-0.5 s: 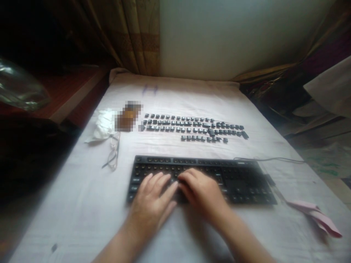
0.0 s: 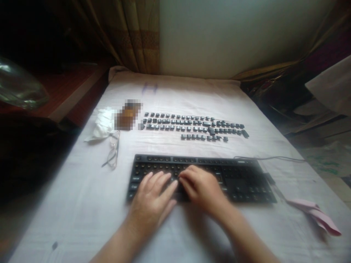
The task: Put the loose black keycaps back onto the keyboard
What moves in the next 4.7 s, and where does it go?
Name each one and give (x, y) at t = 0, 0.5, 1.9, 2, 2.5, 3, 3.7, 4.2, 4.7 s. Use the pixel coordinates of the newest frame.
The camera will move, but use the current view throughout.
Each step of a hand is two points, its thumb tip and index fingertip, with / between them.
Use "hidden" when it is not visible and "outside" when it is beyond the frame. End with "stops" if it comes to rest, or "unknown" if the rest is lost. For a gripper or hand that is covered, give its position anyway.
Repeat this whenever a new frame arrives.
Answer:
black keycap: (183, 137) (183, 137) (183, 137) (183, 137) (183, 137) (183, 137) (183, 136) (189, 150) (185, 181)
left hand: (171, 197)/(177, 183) (171, 197)/(177, 183) (171, 197)/(177, 183) (171, 197)/(177, 183) (172, 197)/(177, 183) (170, 196)/(177, 182) (169, 196)/(177, 183) (170, 197)/(177, 183) (174, 200)/(183, 188)
right hand: (182, 178)/(178, 181) (181, 177)/(177, 180) (183, 177)/(180, 181) (183, 177)/(180, 181) (189, 171)/(188, 175) (193, 154)/(189, 157) (184, 138)/(183, 135) (190, 154)/(188, 151) (188, 183)/(185, 180)

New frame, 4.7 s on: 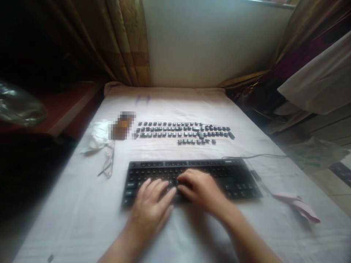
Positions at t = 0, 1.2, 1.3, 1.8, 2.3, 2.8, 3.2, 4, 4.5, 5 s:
black keycap: (180, 142) (180, 142) (180, 142) (180, 142) (180, 142) (180, 142) (180, 142) (179, 142) (187, 177) (183, 182)
left hand: (167, 203)/(175, 190) (173, 203)/(176, 188) (173, 203)/(176, 188) (174, 203)/(176, 188) (173, 202)/(176, 187) (170, 202)/(174, 187) (168, 201)/(174, 188) (169, 201)/(174, 188) (169, 202)/(175, 190) (174, 204)/(180, 191)
right hand: (180, 186)/(177, 183) (181, 181)/(175, 183) (181, 181)/(176, 182) (180, 181)/(176, 183) (200, 168)/(196, 169) (212, 161)/(207, 162) (193, 148)/(189, 147) (180, 142)/(179, 141) (189, 180)/(185, 177) (185, 184)/(182, 183)

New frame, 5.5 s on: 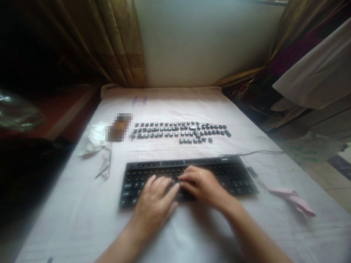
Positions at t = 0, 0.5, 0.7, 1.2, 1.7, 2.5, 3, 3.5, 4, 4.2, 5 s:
black keyboard: (188, 181) (188, 181) (188, 181) (188, 181) (188, 181) (176, 184) stops
black keycap: (182, 141) (182, 141) (182, 141) (182, 141) (182, 141) (182, 141) (182, 141) (182, 140) (177, 182) stops
left hand: (176, 201)/(179, 186) (175, 200)/(178, 186) (174, 200)/(178, 186) (174, 200)/(178, 186) (172, 199)/(178, 186) (167, 200)/(174, 190) (167, 199)/(173, 190) (168, 198)/(173, 189) (169, 200)/(174, 191) stops
right hand: (181, 183)/(177, 182) (181, 179)/(178, 182) (181, 179)/(178, 182) (183, 178)/(179, 181) (237, 163)/(233, 158) (210, 151)/(205, 149) (183, 143)/(181, 139) (184, 143)/(182, 142) (180, 186)/(177, 183) (179, 186)/(176, 184) (179, 183)/(174, 184)

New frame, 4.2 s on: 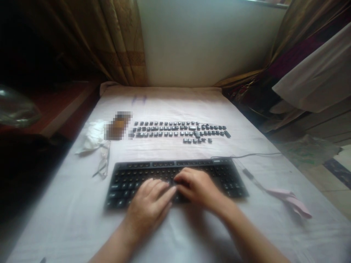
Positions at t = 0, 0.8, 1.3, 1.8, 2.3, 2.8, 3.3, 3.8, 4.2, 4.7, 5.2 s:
black keycap: (174, 183) (175, 183) (175, 183) (176, 184) (177, 189) hidden hidden hidden hidden hidden hidden
black keycap: (185, 141) (185, 141) (185, 141) (185, 141) (185, 141) (185, 141) (185, 141) (185, 141) (186, 140) (186, 141) (176, 182)
right hand: (179, 185)/(175, 183) (178, 182)/(173, 183) (179, 181)/(173, 183) (178, 180)/(174, 181) (195, 168)/(192, 169) (234, 163)/(230, 160) (231, 162)/(227, 160) (202, 143)/(198, 142) (186, 142)/(186, 139) (188, 144)/(186, 142) (180, 184)/(176, 181)

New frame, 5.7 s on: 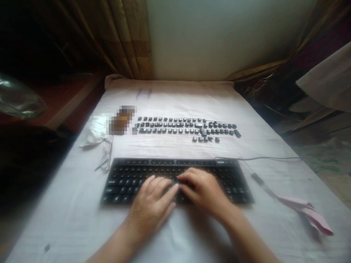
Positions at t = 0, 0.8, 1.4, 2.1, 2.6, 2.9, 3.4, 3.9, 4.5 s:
black keycap: (178, 181) (180, 182) (179, 182) (180, 182) (180, 183) (180, 183) (182, 189) hidden hidden
left hand: (172, 200)/(178, 186) (172, 200)/(178, 187) (173, 200)/(179, 187) (173, 200)/(178, 186) (174, 200)/(178, 186) (174, 201)/(179, 187) (173, 200)/(179, 186) (172, 192)/(177, 182) (149, 159)/(142, 171)
right hand: (182, 184)/(178, 181) (183, 183)/(179, 181) (184, 182)/(178, 182) (183, 178)/(179, 181) (183, 180)/(179, 182) (182, 179)/(179, 183) (210, 166)/(208, 168) (245, 158)/(240, 157) (204, 142)/(201, 138)

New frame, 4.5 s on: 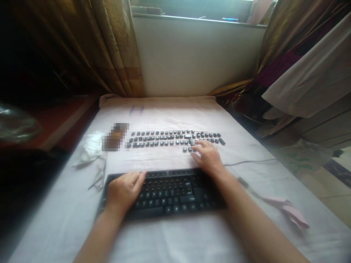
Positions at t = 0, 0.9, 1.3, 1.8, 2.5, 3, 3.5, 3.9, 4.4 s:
black keycap: (185, 150) (185, 168) (178, 193) (178, 193) (179, 193) (180, 193) (178, 198) hidden hidden
left hand: (143, 173)/(137, 186) (144, 174)/(138, 186) (171, 205)/(176, 197) (173, 208)/(178, 195) (173, 207)/(178, 196) (171, 207)/(177, 195) (171, 206)/(176, 195) (183, 218)/(186, 203) (182, 216)/(187, 204)
right hand: (193, 152)/(191, 149) (187, 169)/(183, 167) (183, 193)/(179, 191) (182, 194)/(178, 193) (181, 190)/(176, 194) (183, 190)/(178, 191) (221, 168)/(218, 166) (220, 168)/(217, 167) (219, 169)/(215, 168)

